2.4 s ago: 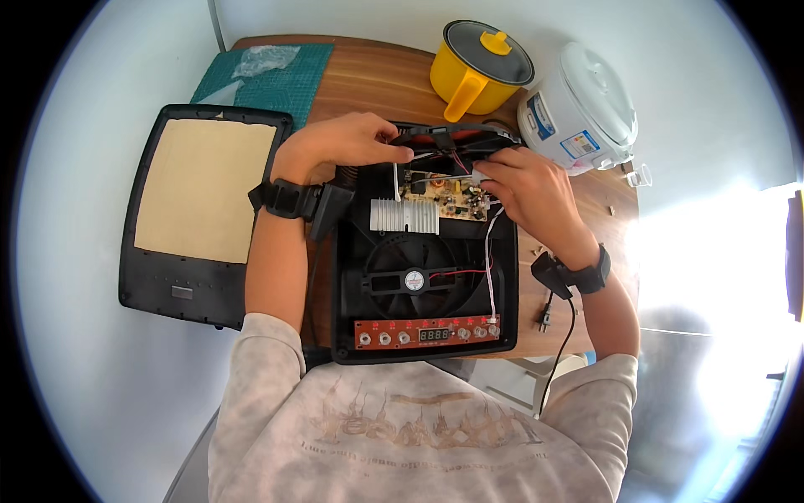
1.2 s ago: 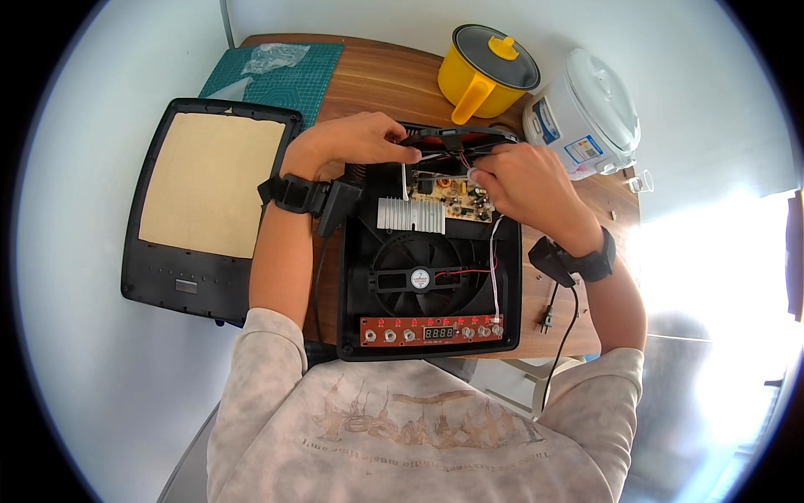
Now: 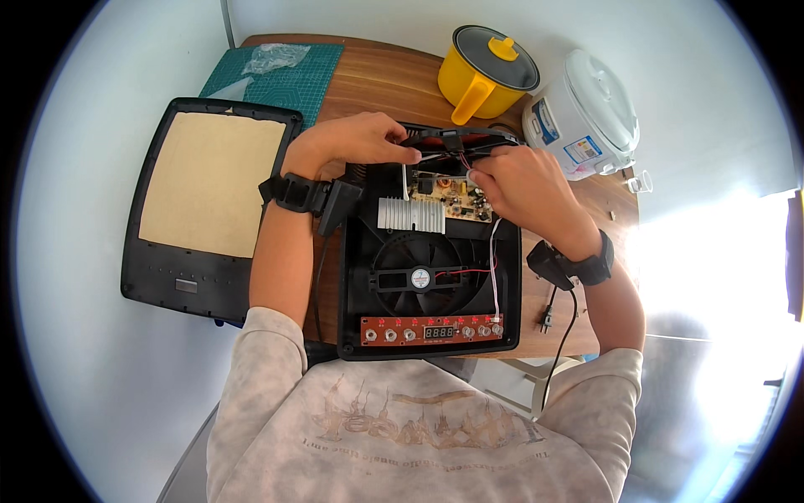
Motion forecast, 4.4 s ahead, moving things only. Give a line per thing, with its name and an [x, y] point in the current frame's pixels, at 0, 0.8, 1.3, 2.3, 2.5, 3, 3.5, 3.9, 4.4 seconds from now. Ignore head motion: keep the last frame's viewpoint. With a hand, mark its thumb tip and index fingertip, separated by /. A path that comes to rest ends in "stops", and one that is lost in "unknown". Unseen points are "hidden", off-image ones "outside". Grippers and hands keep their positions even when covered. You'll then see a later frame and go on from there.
grey and white screwdriver: [471, 176] [467, 176] [462, 176] [442, 180] [447, 181] [465, 182] [477, 184] stops
right hand: [479, 177]/[484, 177] [471, 176]/[489, 178] [462, 187]/[481, 177] [460, 178]/[458, 176] [458, 184]/[457, 180] [478, 190]/[488, 183] [486, 196]/[482, 170] stops

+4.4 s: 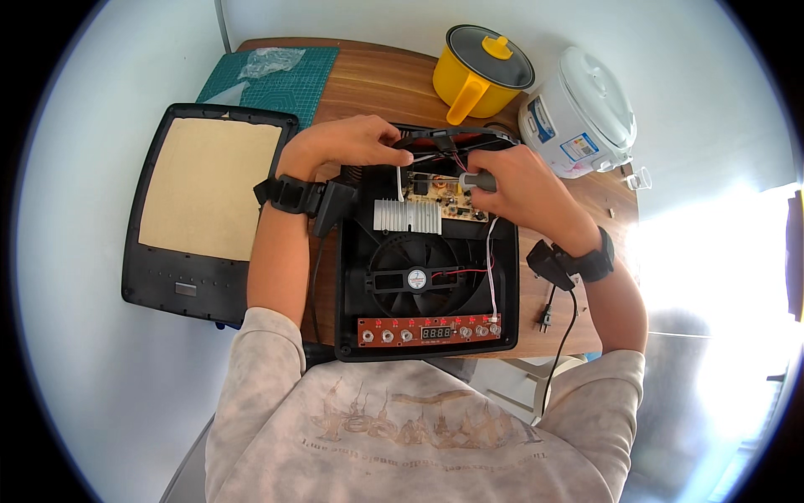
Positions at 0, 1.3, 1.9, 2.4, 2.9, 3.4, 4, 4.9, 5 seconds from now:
grey and white screwdriver: [467, 181] [441, 182] [469, 173] [465, 171] [461, 169] [458, 171] [460, 194] [466, 183] [466, 183]
left hand: [409, 160]/[387, 156] [411, 154]/[407, 140] [413, 155]/[415, 138] [410, 154]/[414, 140] [412, 154]/[409, 141] [410, 154]/[412, 139] [413, 156]/[408, 133] [401, 161]/[400, 149] [400, 162]/[401, 150]
right hand: [478, 191]/[477, 174] [460, 191]/[465, 187] [482, 182]/[474, 164] [487, 176]/[471, 162] [485, 170]/[472, 165] [474, 181]/[482, 175] [464, 194]/[478, 203] [469, 183]/[475, 181] [469, 184]/[474, 181]

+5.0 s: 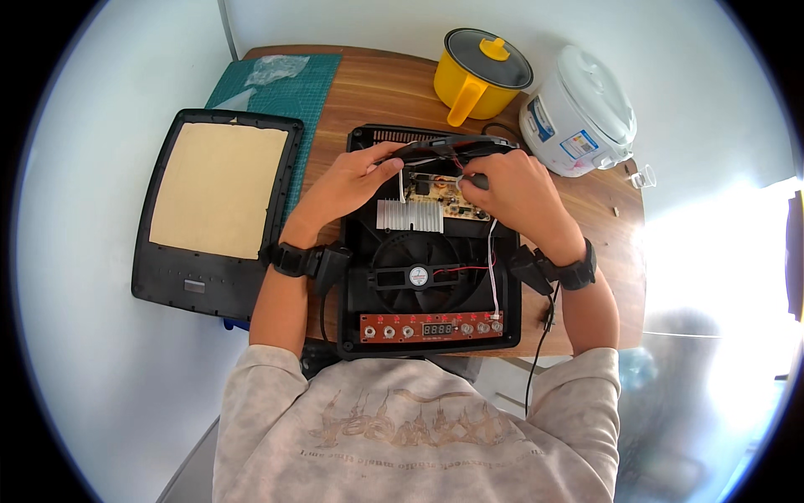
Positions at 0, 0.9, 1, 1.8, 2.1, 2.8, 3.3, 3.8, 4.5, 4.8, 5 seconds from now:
grey and white screwdriver: [465, 182] hidden hidden [442, 172] [433, 166] [423, 159] [424, 157] [450, 160] stops
round copper induction coil: [445, 147] [442, 144] [443, 143] [439, 141] [424, 144] [414, 143] [412, 146] [442, 137] stops
right hand: [467, 183]/[473, 180] [454, 188]/[457, 190] [453, 187]/[458, 188] [459, 182]/[455, 164] [439, 174]/[446, 156] [420, 156]/[437, 136] [408, 148]/[447, 130] [462, 164]/[473, 138] [463, 169]/[471, 143] stops

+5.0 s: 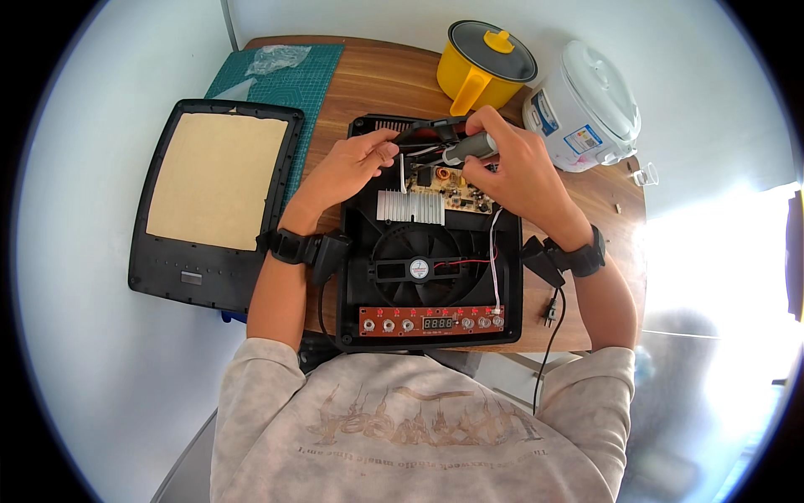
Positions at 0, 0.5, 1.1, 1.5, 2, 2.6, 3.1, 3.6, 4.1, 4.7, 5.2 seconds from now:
grey and white screwdriver: [452, 156] [449, 156] [442, 157] [435, 163] [445, 156] [458, 160] [454, 157] [454, 159] [453, 162] [458, 161] [445, 153]
right hand: [469, 161]/[475, 131] [468, 160]/[473, 133] [468, 161]/[459, 142] [437, 155]/[465, 155] [456, 151]/[469, 137] [496, 167]/[476, 157] [491, 159]/[465, 149] [435, 170]/[450, 162] [454, 160]/[469, 150] [485, 167]/[471, 148] [460, 158]/[463, 138]

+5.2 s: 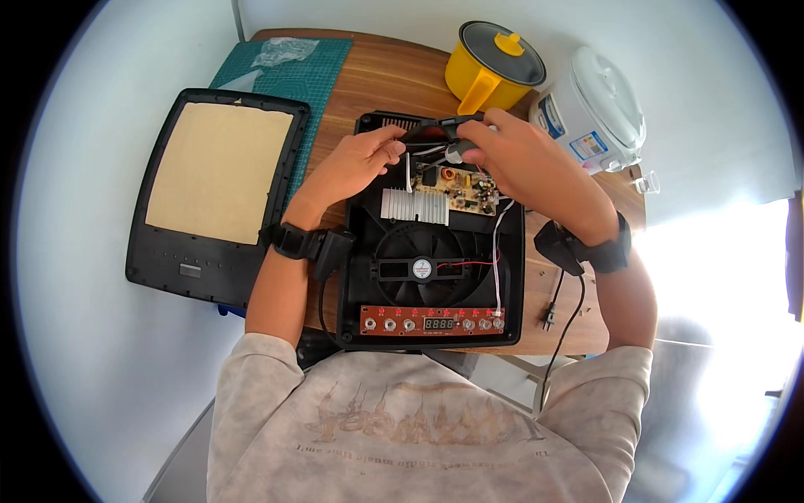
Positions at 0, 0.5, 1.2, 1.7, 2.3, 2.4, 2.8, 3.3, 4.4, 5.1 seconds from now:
grey and white screwdriver: [454, 153] [445, 159] [459, 156] [454, 154] [461, 165] [464, 168] [534, 217] [564, 273] [525, 266] hidden
round copper induction coil: [448, 127] [443, 129] [452, 127] [450, 129] [451, 128] [452, 128] [451, 131] [459, 154] [431, 180] [435, 180]
left hand: [397, 143]/[401, 136] [400, 146]/[398, 137] [397, 143]/[401, 136] [398, 142]/[401, 134] [397, 141]/[400, 135] [398, 140]/[400, 134] [398, 145]/[400, 135] [406, 152]/[408, 142] [383, 160]/[382, 146] [384, 155]/[386, 138]
right hand: [469, 158]/[473, 139] [439, 152]/[474, 142] [487, 162]/[479, 134] [485, 162]/[478, 139] [459, 171]/[499, 165] [463, 172]/[501, 166] [558, 223]/[566, 228] [572, 285]/[579, 292] [524, 284]/[538, 283] [476, 209]/[487, 187]

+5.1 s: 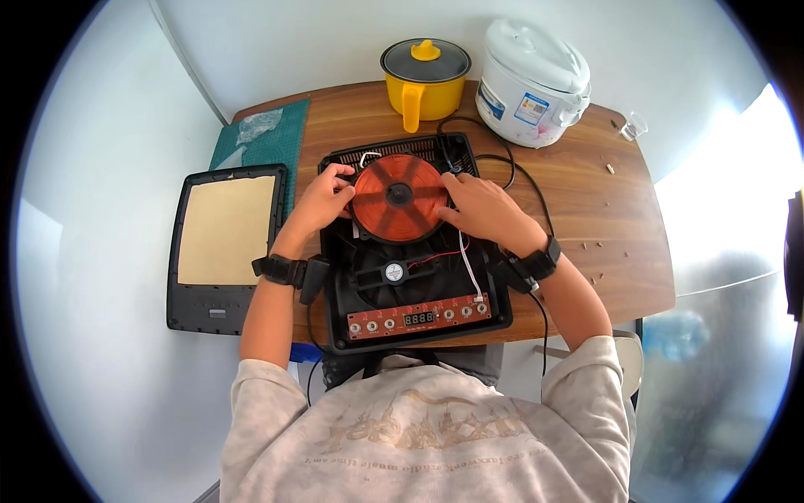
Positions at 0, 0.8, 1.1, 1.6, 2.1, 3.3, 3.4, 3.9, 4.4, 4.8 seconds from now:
round copper induction coil: [400, 195] [391, 204] [394, 212] [394, 206] [399, 209] stops
left hand: [352, 187]/[352, 173] [348, 188]/[355, 171] [349, 193]/[356, 176] [354, 198]/[354, 174] [361, 199]/[360, 174] stops
right hand: [441, 209]/[446, 185] [432, 237]/[435, 204] [432, 245]/[436, 212] [437, 235]/[436, 203] [439, 239]/[438, 206] [451, 197]/[446, 184] [449, 175]/[444, 168] [429, 171]/[425, 171] stops

